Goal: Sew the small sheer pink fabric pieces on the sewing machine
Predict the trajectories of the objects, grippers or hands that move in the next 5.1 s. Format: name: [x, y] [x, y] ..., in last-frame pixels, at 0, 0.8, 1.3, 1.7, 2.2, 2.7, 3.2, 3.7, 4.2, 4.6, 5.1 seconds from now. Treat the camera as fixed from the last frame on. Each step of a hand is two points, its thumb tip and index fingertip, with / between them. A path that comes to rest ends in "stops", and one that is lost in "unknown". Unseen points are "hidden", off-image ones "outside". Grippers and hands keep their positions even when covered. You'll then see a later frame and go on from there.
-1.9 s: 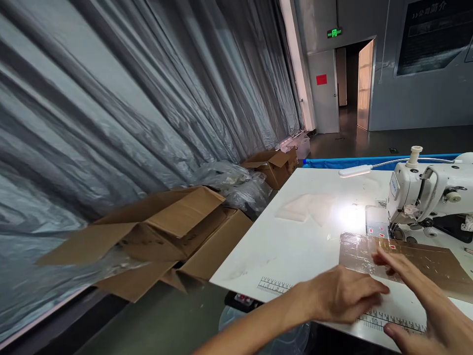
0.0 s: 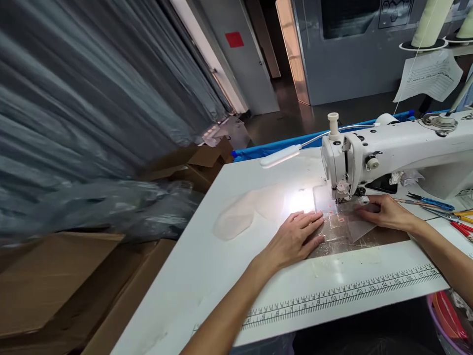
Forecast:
small sheer pink fabric piece: [346, 223] [345, 226] [331, 232] [328, 232] [332, 232] [331, 232] [332, 233] [329, 232] [337, 224] stops
left hand: [323, 238]/[329, 221] [324, 239]/[326, 221] [320, 233]/[318, 214] [321, 234]/[314, 211] [320, 230]/[314, 213] [320, 232]/[316, 215] [321, 232]/[317, 216] [319, 227]/[319, 216] [336, 221]/[336, 214] [335, 219]/[339, 209] [334, 220]/[338, 208]
right hand: [356, 213]/[357, 215] [352, 210]/[358, 221] [335, 217]/[329, 215] [344, 228]/[334, 220] [347, 228]/[336, 225] [350, 223]/[337, 220] [353, 224]/[339, 222] [353, 239]/[338, 240] [351, 232]/[338, 231] [349, 226]/[336, 224] [351, 226]/[336, 225]

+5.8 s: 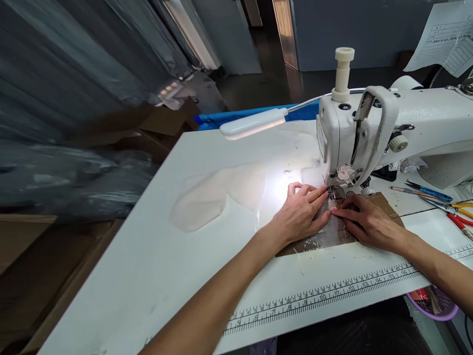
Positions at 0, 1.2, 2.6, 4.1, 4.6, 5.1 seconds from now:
small sheer pink fabric piece: [327, 217] [329, 205] [326, 205] [318, 193] [316, 187] [315, 183]
left hand: [330, 210]/[333, 197] [329, 227]/[329, 226] [331, 223]/[335, 228] [328, 233]/[336, 213] [328, 228]/[333, 204] [330, 226]/[330, 198]
right hand: [346, 219]/[329, 213] [352, 207]/[340, 205] [344, 211]/[330, 205] stops

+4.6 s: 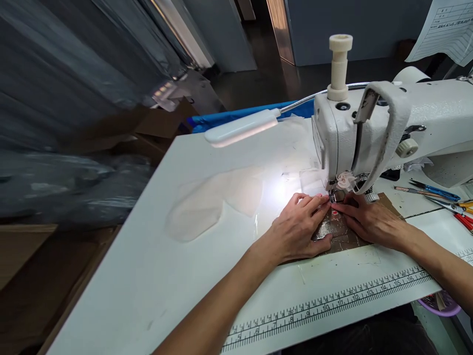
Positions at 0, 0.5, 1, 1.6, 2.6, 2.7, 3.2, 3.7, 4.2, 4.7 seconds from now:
small sheer pink fabric piece: [316, 189] [315, 185] [313, 182] [311, 174] [278, 154] [281, 152] [285, 145] hidden hidden hidden
small sheer pink fabric piece: hidden hidden hidden hidden hidden hidden hidden [195, 214] [202, 212] [231, 214]
left hand: [330, 233]/[335, 208] [332, 230]/[331, 201] [333, 226]/[329, 193] [325, 197]/[321, 185] [282, 159]/[279, 160] [282, 160]/[281, 160] [287, 157]/[280, 144] [179, 191]/[181, 190] [188, 198]/[189, 196] [214, 206]/[225, 203]

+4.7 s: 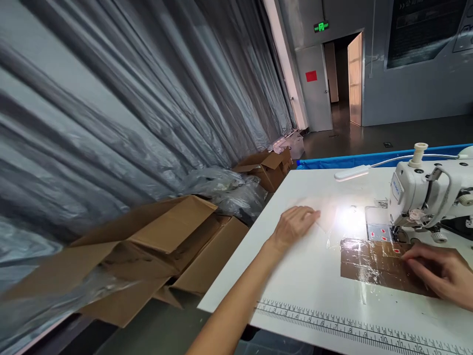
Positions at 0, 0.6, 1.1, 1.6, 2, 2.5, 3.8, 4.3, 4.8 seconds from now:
small sheer pink fabric piece: [319, 222] [401, 302] [395, 259] [397, 253] [398, 255] [438, 295] [380, 256] stops
left hand: [313, 214]/[316, 214] [385, 278]/[412, 257] [379, 248]/[375, 243] [373, 226]/[363, 235] [374, 226]/[363, 234] [404, 303]/[392, 285] [372, 250]/[362, 226] [376, 249]/[360, 228] [377, 251]/[361, 229]
right hand: [403, 261]/[400, 262] [391, 305]/[382, 301] [407, 248]/[411, 251] [415, 238]/[422, 250] [413, 244]/[414, 250] outside/[461, 294] [399, 256]/[386, 248] [411, 259]/[393, 251] [407, 260]/[392, 253]

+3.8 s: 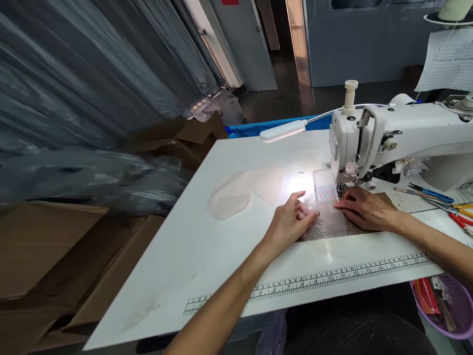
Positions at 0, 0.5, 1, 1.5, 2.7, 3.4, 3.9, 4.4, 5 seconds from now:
small sheer pink fabric piece: [327, 216] [329, 216] [328, 218] [327, 217] [334, 209] [332, 200] [331, 201] [332, 196] [334, 196]
left hand: [317, 213]/[308, 193] [321, 212]/[307, 195] [322, 213]/[309, 196] [317, 207]/[308, 194] [336, 203]/[337, 195] [336, 202]/[337, 203] [336, 215]/[339, 206] [336, 206]/[336, 196] [338, 219]/[341, 221]
right hand: [342, 212]/[332, 208] [351, 212]/[337, 209] [348, 214]/[336, 211] [353, 224]/[338, 225] [350, 213]/[336, 212] [350, 214]/[337, 210] [349, 211]/[338, 206] [351, 211]/[338, 204] [353, 208]/[339, 201]

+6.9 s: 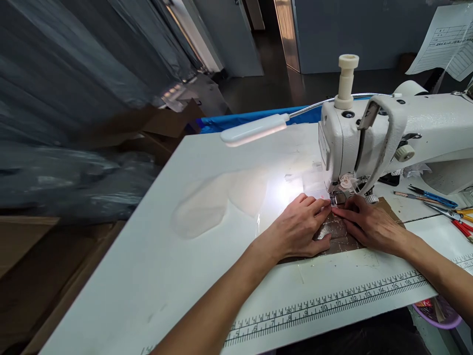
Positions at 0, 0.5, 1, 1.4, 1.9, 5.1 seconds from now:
small sheer pink fabric piece: [318, 192] [316, 188] [315, 185] [315, 180] [298, 151] [318, 200]
left hand: [330, 234]/[332, 213] [332, 228]/[326, 207] [334, 223]/[329, 201] [314, 174]/[311, 175] [299, 150]/[296, 140] [325, 201]/[321, 204]
right hand: [343, 220]/[329, 212] [352, 202]/[352, 212] [355, 203]/[348, 205] [354, 209]/[348, 214] [355, 206]/[344, 205] [383, 179]/[375, 182]

